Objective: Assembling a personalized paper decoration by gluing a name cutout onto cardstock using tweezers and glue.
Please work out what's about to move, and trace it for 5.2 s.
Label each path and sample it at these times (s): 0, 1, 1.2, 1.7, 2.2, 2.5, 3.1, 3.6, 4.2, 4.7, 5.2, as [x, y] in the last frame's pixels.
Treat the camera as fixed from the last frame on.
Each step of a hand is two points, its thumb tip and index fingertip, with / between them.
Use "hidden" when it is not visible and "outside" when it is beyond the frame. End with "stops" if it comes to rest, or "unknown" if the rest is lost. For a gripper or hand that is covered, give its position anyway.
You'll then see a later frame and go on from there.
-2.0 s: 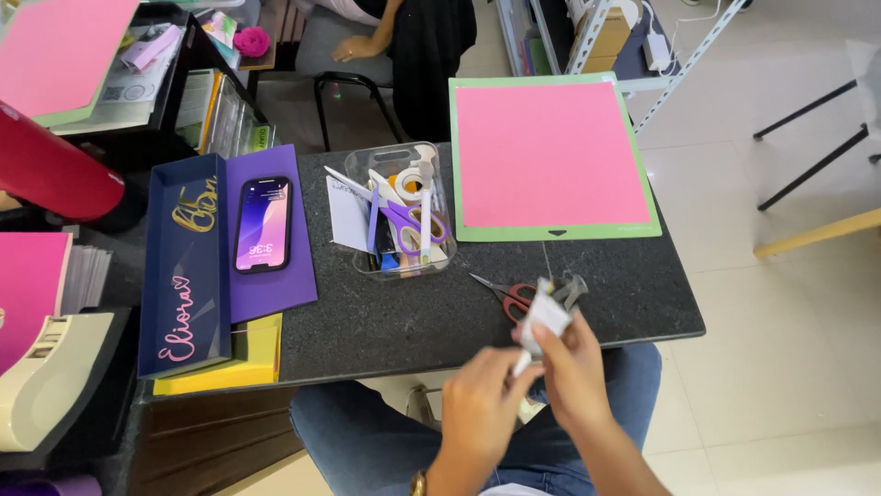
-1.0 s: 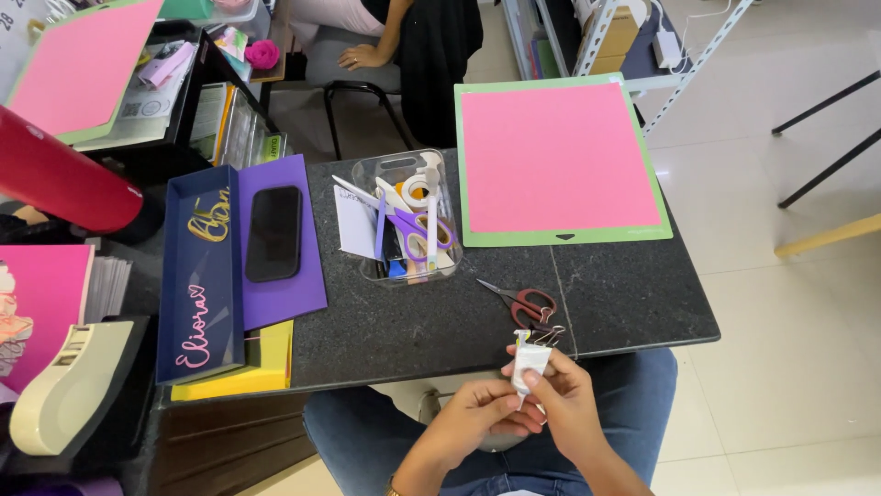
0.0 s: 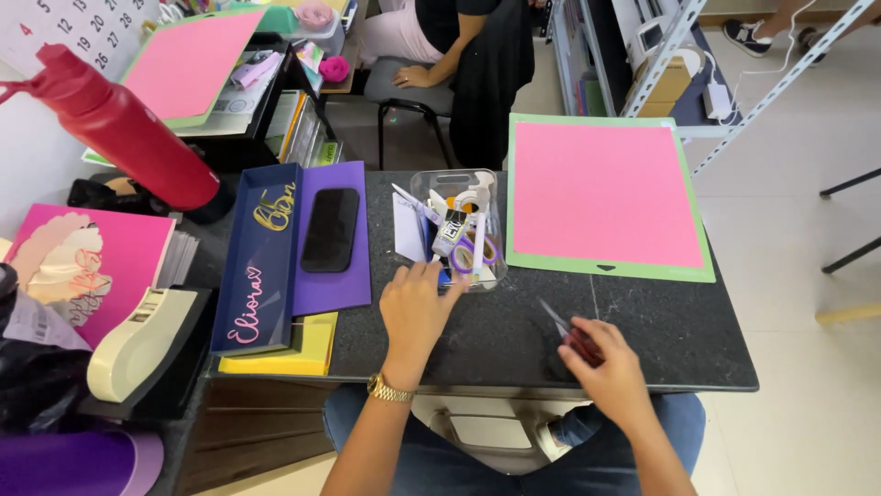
small red-handled scissors: [573, 336] [430, 240] stops
clear plastic tool container: [457, 229] [411, 220] stops
green cutting mat: [604, 194] [599, 198] [607, 211] [612, 294] [604, 288] [603, 291] [600, 288] [604, 284] [602, 286] [614, 287] [610, 288]
pink cardstock sheet: [604, 193] [599, 196] [605, 210] [612, 294] [604, 288] [603, 291] [600, 288] [604, 283] [603, 285] [615, 286] [611, 287]
left hand: [464, 282]/[440, 270] [403, 299]/[390, 282] [492, 325]/[491, 298] [530, 388]/[514, 333] [530, 395]/[515, 326] [523, 395]/[509, 352] [523, 391]/[510, 351] [523, 388]/[523, 354] [643, 390]/[647, 343] [666, 396]/[656, 348] [535, 391]/[525, 384]
right hand: [562, 352]/[573, 322] [535, 261]/[559, 226] [563, 292]/[580, 252] [652, 380]/[671, 360] [655, 387]/[685, 363] [679, 389]/[711, 363] [718, 378]/[733, 362] [750, 379]/[748, 369] [785, 388]/[761, 378] [787, 399]/[769, 388] [740, 407]/[729, 434]

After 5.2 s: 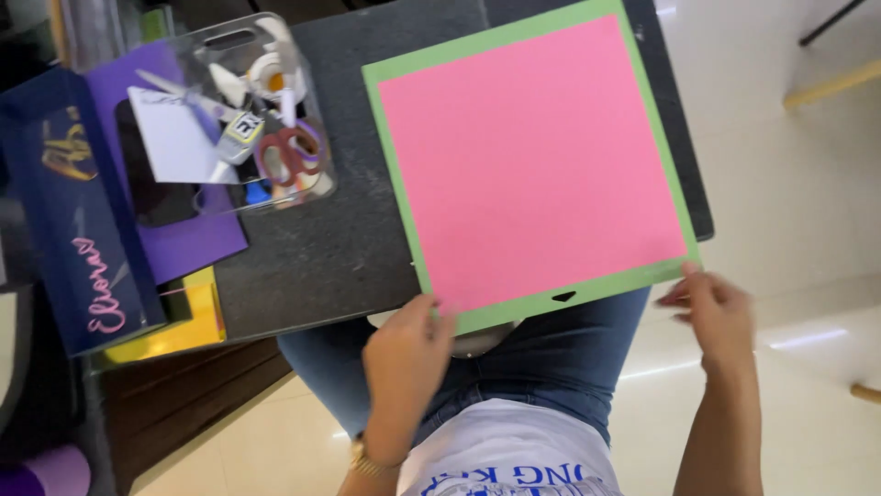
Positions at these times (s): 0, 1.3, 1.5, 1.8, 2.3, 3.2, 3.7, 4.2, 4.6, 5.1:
green cutting mat: [529, 161] [662, 195] [665, 188] [663, 190] [656, 202] [530, 207] [521, 207] [525, 204] [529, 204] [519, 219]
pink cardstock sheet: [529, 161] [637, 185] [640, 178] [639, 183] [637, 192] [530, 207] [521, 207] [525, 204] [529, 204] [519, 219]
left hand: [451, 313]/[441, 305] [352, 274]/[364, 264] [383, 263]/[365, 249] [370, 267]/[374, 250] [364, 272]/[374, 274] [387, 313]/[388, 305] [394, 311]/[398, 324] [438, 348]/[441, 326] [457, 360]/[457, 336] [483, 392]/[488, 375]
right hand: [687, 265]/[673, 295] [753, 179]/[705, 216] [754, 183]/[700, 225] [759, 187]/[708, 231] [755, 207]/[717, 239] [571, 324]/[553, 336] [609, 329]/[610, 329] [671, 307]/[684, 287] [568, 335]/[595, 287] [479, 379]/[478, 346]

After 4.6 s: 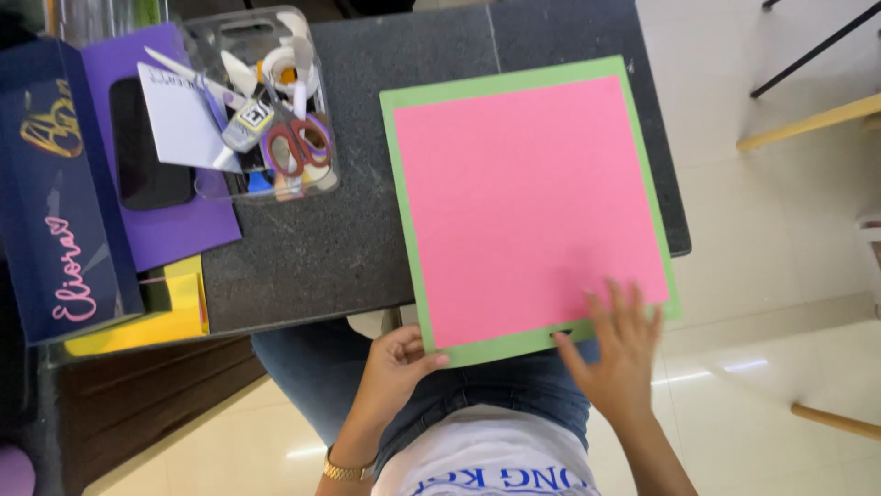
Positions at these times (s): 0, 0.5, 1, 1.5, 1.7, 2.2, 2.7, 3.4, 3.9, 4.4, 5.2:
green cutting mat: [526, 209] [523, 218] [525, 214] [525, 210] [525, 202] [528, 195] [529, 195] [532, 198] [526, 194] [513, 191] [505, 186]
pink cardstock sheet: [526, 209] [523, 218] [525, 214] [525, 210] [525, 202] [528, 195] [529, 195] [532, 198] [526, 194] [513, 191] [505, 186]
left hand: [450, 357]/[450, 334] [479, 384]/[484, 369] [493, 394]/[495, 373] [465, 363]/[465, 344] [444, 340]/[447, 321] [432, 313]/[444, 303] [428, 314]/[442, 306] [421, 313]/[433, 310] [419, 311]/[434, 305] [393, 309]/[364, 274] [566, 305]/[554, 247]
right hand: [556, 336]/[584, 290] [478, 371]/[481, 336] [484, 368]/[490, 365] [547, 328]/[543, 326] [539, 320]/[534, 315] [522, 329]/[504, 327] [464, 343]/[462, 340] [443, 369]/[424, 336] [442, 361]/[428, 339] [658, 307]/[641, 297] [631, 329]/[640, 298]

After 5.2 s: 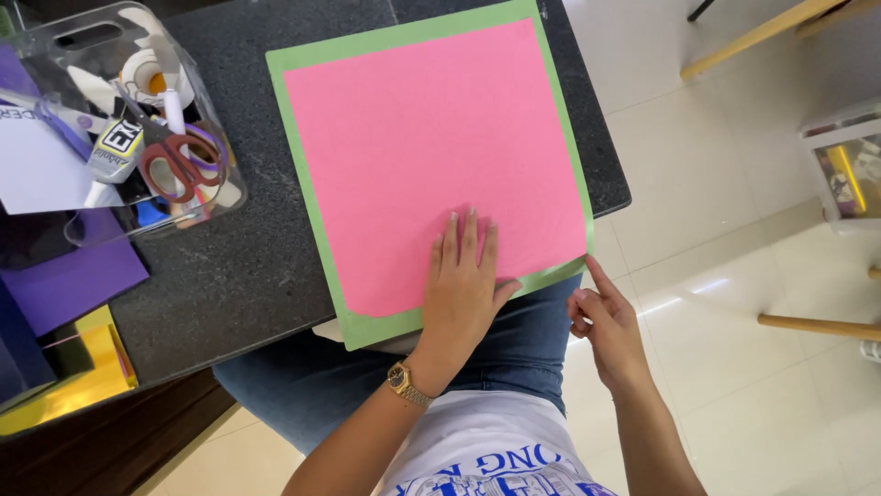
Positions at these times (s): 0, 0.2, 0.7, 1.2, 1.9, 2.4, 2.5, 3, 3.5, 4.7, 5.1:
left hand: [515, 282]/[491, 226] [516, 283]/[492, 225] [516, 285]/[492, 227] [588, 248]/[579, 234] [589, 255]/[585, 259] [572, 253]/[573, 265] [565, 255]/[570, 264] [556, 265]/[552, 265] [536, 284]/[533, 240] [523, 254]/[529, 242] [523, 260]/[527, 250]
right hand: [581, 295]/[588, 260] [591, 284]/[586, 252] [607, 285]/[594, 257] [604, 287]/[590, 261] [607, 292]/[594, 267] [575, 315]/[582, 273] [572, 317]/[582, 276] [564, 316]/[567, 286] [557, 276]/[548, 274] [561, 274]/[553, 275] [565, 265]/[557, 278]

